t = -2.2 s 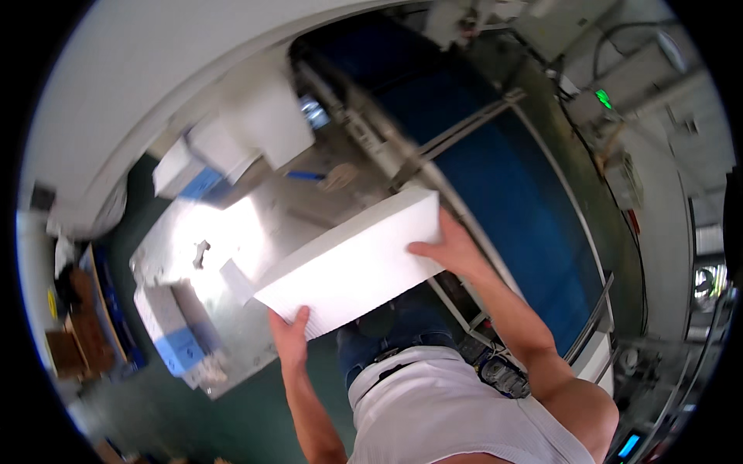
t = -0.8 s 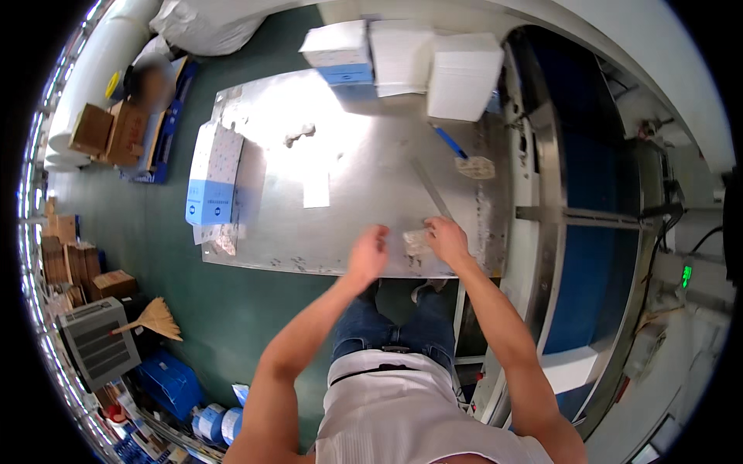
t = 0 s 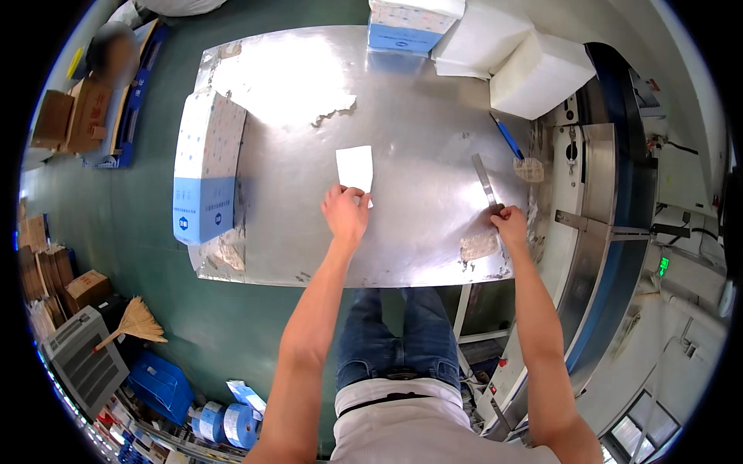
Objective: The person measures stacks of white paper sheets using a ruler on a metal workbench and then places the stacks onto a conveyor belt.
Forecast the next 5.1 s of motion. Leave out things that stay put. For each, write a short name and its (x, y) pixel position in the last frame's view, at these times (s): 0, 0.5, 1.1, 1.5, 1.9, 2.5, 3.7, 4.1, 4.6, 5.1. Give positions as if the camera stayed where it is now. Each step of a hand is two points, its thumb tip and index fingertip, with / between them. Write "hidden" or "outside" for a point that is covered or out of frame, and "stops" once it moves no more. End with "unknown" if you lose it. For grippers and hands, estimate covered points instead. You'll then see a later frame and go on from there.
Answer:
white paper sheet: (355, 172) (408, 217) (420, 231) (398, 214) (395, 264) (390, 205) (385, 207) stops
steel ruler: (490, 197) (498, 205) (498, 205) (495, 198) (492, 206) (502, 207) (412, 207) stops
left hand: (370, 196)/(362, 195) (405, 245)/(402, 241) (397, 247)/(399, 247) (376, 236)/(363, 220) (390, 295)/(399, 281) (375, 230)/(362, 206) (411, 255)/(406, 226) (411, 255)/(406, 225) (409, 255)/(405, 226) (400, 260)/(395, 234)
right hand: (496, 217)/(504, 213) (413, 223)/(413, 227) (436, 227)/(435, 231) (494, 214)/(505, 209) (491, 218)/(498, 215) (498, 227)/(501, 213) (431, 215)/(428, 200) (432, 214)/(429, 203) (431, 214)/(428, 204) (438, 208)/(438, 199)

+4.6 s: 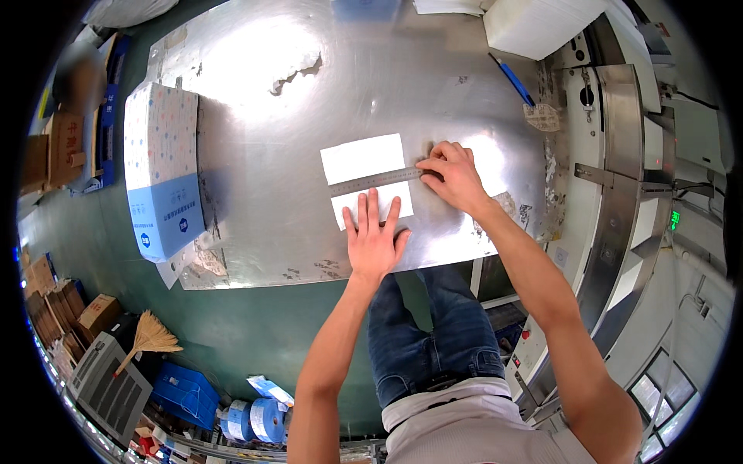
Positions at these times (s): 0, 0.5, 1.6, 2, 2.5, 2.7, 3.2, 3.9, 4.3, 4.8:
steel ruler: (403, 175) (406, 171) (396, 176) (395, 176) (395, 177) (396, 176) (395, 177) (380, 182) stops
left hand: (407, 232)/(397, 198) (397, 240)/(387, 209) (391, 240)/(384, 208) stops

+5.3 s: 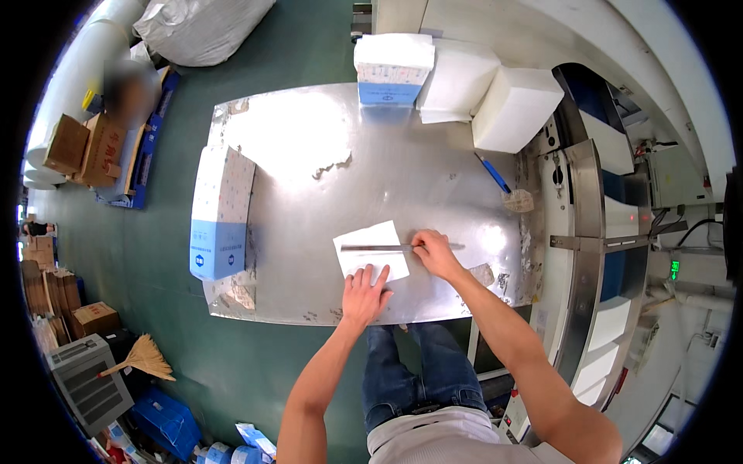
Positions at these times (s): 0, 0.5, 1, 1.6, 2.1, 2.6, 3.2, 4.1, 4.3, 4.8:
long white paper stack: (607, 143) (607, 143) (607, 143) (656, 323) (643, 357) (652, 370) (583, 360) (350, 304) (345, 302) (307, 281)
white paper sheet: (371, 253) (300, 155) (344, 165) (335, 171) stops
steel ruler: (402, 247) (453, 257) stops
left hand: (387, 292)/(385, 266) (306, 178)/(302, 169) (330, 190)/(333, 179) (602, 322)/(584, 308) (558, 335)/(544, 325) (579, 354)/(565, 331) (423, 299)/(398, 277) (283, 285)/(274, 258) (284, 285)/(271, 252) (273, 264)/(245, 235)
right hand: (418, 248)/(418, 244) (462, 264)/(464, 258) (462, 266)/(463, 255) (612, 310)/(621, 305) (594, 331)/(605, 331) (598, 369)/(601, 366) (533, 298)/(551, 264) (421, 287)/(426, 268) (411, 286)/(424, 261) (382, 273)/(401, 247)

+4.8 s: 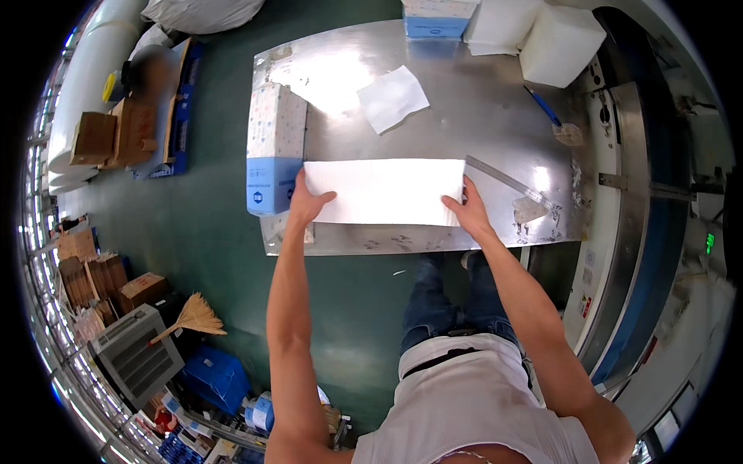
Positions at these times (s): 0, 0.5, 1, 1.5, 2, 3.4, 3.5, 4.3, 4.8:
long white paper stack: (384, 191) (372, 187) (373, 187) (373, 188) (375, 191) (376, 191) (375, 194) (376, 183) (370, 181)
left hand: (332, 195)/(301, 171) (393, 216)/(387, 185) (434, 232)/(444, 192) (441, 226)/(448, 191) (453, 232)/(445, 189) (429, 226)/(424, 201) (424, 229)/(421, 206) (427, 232)/(437, 216) (424, 230)/(436, 209)
right hand: (442, 199)/(459, 175) (448, 204)/(447, 183) (451, 196)/(449, 186) (450, 189)/(450, 175) (451, 189)/(452, 176) (450, 205)/(457, 190) (452, 202)/(459, 189) (445, 175)/(451, 166) (443, 177)/(444, 167)

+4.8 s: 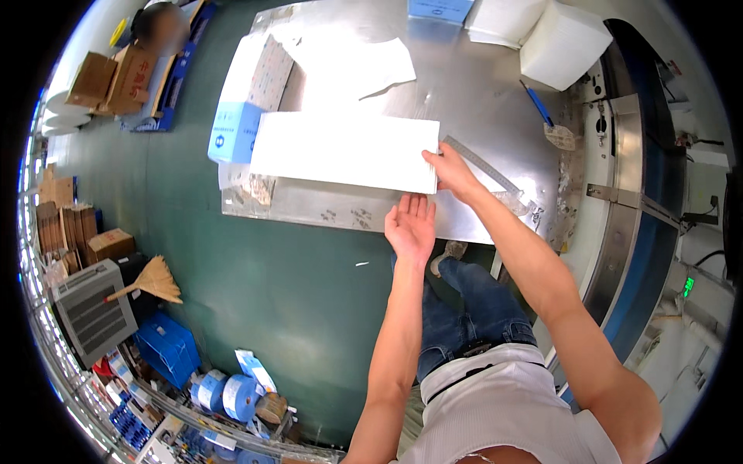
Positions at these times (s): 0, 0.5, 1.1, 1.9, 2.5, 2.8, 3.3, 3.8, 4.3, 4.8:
long white paper stack: (346, 150) (350, 150) (360, 148) (357, 150) (346, 152) (367, 148) (392, 149) stops
white paper sheet: hidden (433, 163) (450, 168) (523, 146) stops
left hand: (393, 206)/(410, 189) (423, 182)/(438, 165) (418, 195)/(432, 175) (421, 196)/(430, 175) (264, 170)/(253, 176) (297, 167)/(290, 166) (325, 160)/(311, 155) (322, 163)/(309, 159) (323, 163)/(309, 160) (312, 159)/(308, 160)
right hand: (422, 151)/(426, 145) (433, 169)/(428, 168) (459, 175)/(456, 176) (498, 147)/(510, 143) (419, 155)/(433, 153) (439, 155)/(452, 149) (470, 156)/(477, 149) stops

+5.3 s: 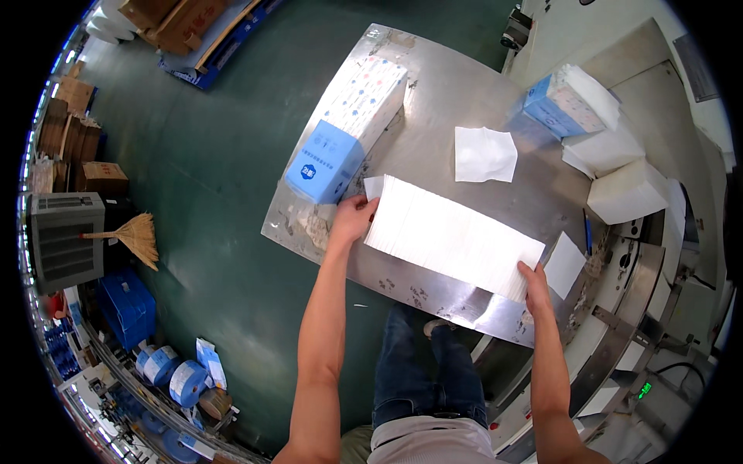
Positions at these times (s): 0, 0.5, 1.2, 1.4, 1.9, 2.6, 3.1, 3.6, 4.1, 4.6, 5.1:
long white paper stack: (454, 235) (435, 229) (426, 226) (424, 230) (426, 228) (431, 232) (430, 242) (542, 331) (621, 382) (586, 383) hidden
steel ruler: (551, 287) (551, 287) (551, 287) (551, 287) (551, 287) (551, 287) (551, 287) (551, 287) (551, 287) (551, 287) (576, 319)
white paper sheet: (373, 193) (354, 184) (496, 155) (547, 210) (535, 246) stops
left hand: (378, 199)/(375, 206) (352, 193)/(344, 195) (487, 140)/(494, 144) (541, 196)/(547, 203) (519, 207)/(511, 183) (359, 198)/(326, 201) (369, 215)/(364, 199) (472, 315)/(472, 279) (612, 376)/(614, 348) (584, 384)/(569, 373) (530, 326)/(536, 312)
right hand: (520, 263)/(522, 256) (496, 258)/(502, 251) (492, 258)/(499, 251) (487, 256)/(496, 250) (490, 257)/(503, 257) (487, 259)/(497, 253) (467, 261)/(495, 248) (572, 368)/(586, 341) (631, 397)/(638, 387) (599, 388)/(609, 379) (563, 325)/(563, 319)

